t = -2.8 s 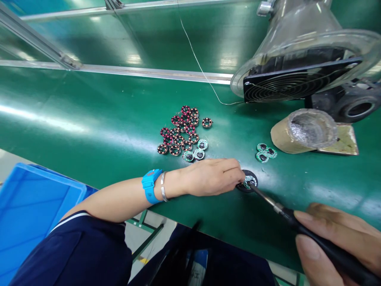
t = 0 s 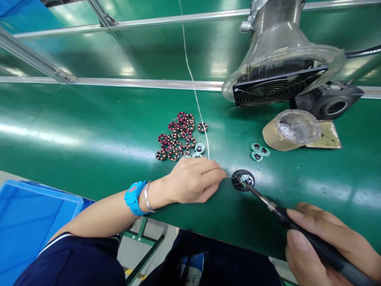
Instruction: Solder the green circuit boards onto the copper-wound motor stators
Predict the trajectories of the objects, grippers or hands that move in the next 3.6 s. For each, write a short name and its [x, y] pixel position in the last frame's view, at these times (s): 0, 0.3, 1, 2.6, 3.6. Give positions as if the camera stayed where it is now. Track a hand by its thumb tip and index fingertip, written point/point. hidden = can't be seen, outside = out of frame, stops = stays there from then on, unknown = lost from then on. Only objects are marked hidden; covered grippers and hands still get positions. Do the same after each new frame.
black-handled soldering iron: [304, 233] [304, 232] [304, 231] hidden [281, 198]
thin silver solder wire: [195, 91] [185, 84] stops
left hand: [219, 178]/[226, 176] [232, 179]/[235, 177] [234, 180]/[236, 178] [233, 180]/[236, 178] [239, 181]/[237, 176]

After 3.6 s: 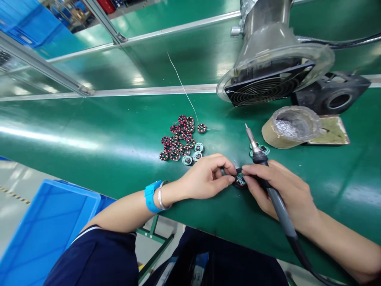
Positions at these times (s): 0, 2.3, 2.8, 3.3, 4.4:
black-handled soldering iron: [274, 195] [292, 212] [288, 203] [285, 195] [273, 195]
left hand: [235, 179]/[233, 174] [233, 178]/[233, 180] [233, 179]/[233, 180] [250, 192]/[241, 174] [238, 180]/[236, 181]
right hand: [249, 177]/[242, 170] [284, 208]/[271, 200] unknown

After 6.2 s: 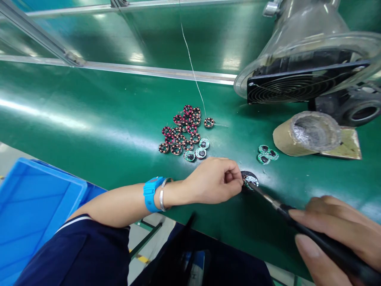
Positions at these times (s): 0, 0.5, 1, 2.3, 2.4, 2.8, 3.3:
black-handled soldering iron: [313, 234] [315, 217] [298, 206] [285, 203] [285, 206] [286, 203] [282, 208]
stator with green circuit board: [251, 182] [251, 183] [257, 186] [248, 182] [249, 181] [248, 189] [182, 172]
left hand: [238, 185]/[238, 187] [240, 184]/[239, 187] [245, 189]/[251, 175] [244, 185]/[248, 189] [248, 194]/[247, 190] [250, 190]/[247, 188] [189, 179]/[181, 160]
right hand: [299, 230]/[288, 221] [285, 195]/[280, 182] [263, 192]/[265, 178] [257, 191]/[255, 184] [256, 192]/[254, 184] [258, 195]/[257, 177] [258, 204]/[255, 187]

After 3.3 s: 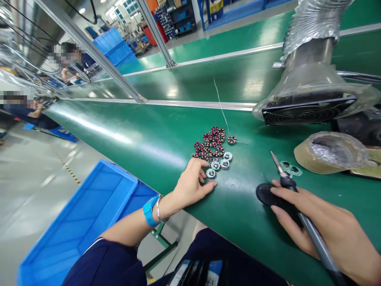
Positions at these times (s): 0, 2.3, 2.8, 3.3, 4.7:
black-handled soldering iron: [301, 213] hidden hidden [360, 213] [311, 215]
stator with green circuit board: [211, 173] hidden [220, 85] [206, 93] [206, 93]
bunch of stators with green boards: [223, 162] [232, 81] [224, 84] [211, 92] [211, 92]
left hand: [214, 184]/[208, 167] [236, 90]/[233, 85] [218, 87]/[215, 82] [222, 133]/[222, 123] [266, 193]/[277, 194]

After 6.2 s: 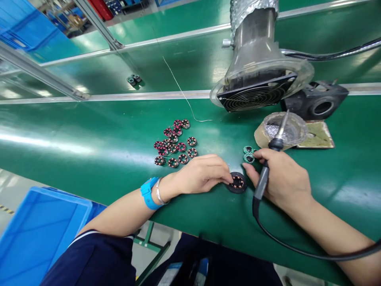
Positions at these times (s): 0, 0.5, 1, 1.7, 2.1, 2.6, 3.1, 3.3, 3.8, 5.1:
black-handled soldering iron: [267, 167] [277, 170] [276, 173] [272, 181] [258, 189] [260, 191] [256, 196] [258, 196] [260, 208] [301, 232]
round green circuit board: [249, 158] [255, 167] [251, 168] [246, 174] [236, 182] stops
left hand: [227, 176]/[232, 183] [225, 178]/[232, 173] [227, 183]/[234, 176] [223, 171]/[234, 167] [228, 179]/[231, 176] [238, 192]/[232, 183] [230, 187]/[231, 187] [231, 188]/[230, 187] [227, 185]/[229, 184] [227, 181]/[229, 184]
right hand: [247, 164]/[254, 154] [251, 171]/[259, 158] [248, 174]/[252, 161] [245, 181]/[246, 165] [238, 188]/[234, 172] [244, 191]/[237, 177] [242, 191]/[233, 179] [242, 191]/[236, 177] [245, 197]/[232, 189] [295, 238]/[279, 216]

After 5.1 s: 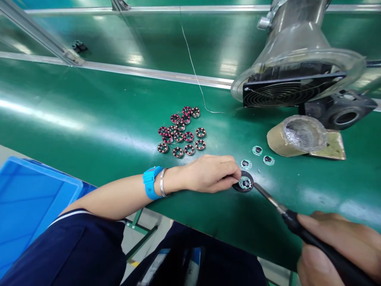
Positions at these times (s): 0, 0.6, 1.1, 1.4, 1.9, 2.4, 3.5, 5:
black-handled soldering iron: [313, 240] [294, 236] [303, 240] [317, 223] [274, 200] [268, 208] [306, 220] [283, 199]
left hand: [235, 179]/[236, 182] [235, 180]/[236, 181] [235, 180]/[236, 182] [235, 181]/[236, 183] [241, 189]/[239, 188] [235, 183]/[235, 186] [234, 183]/[234, 185] [241, 194]/[246, 181]
right hand: [301, 244]/[293, 222] [281, 232]/[275, 215] [294, 239]/[287, 218] [293, 216]/[300, 193] [252, 183]/[248, 176] [252, 193]/[244, 182] [298, 216]/[286, 210] [253, 185]/[256, 174]

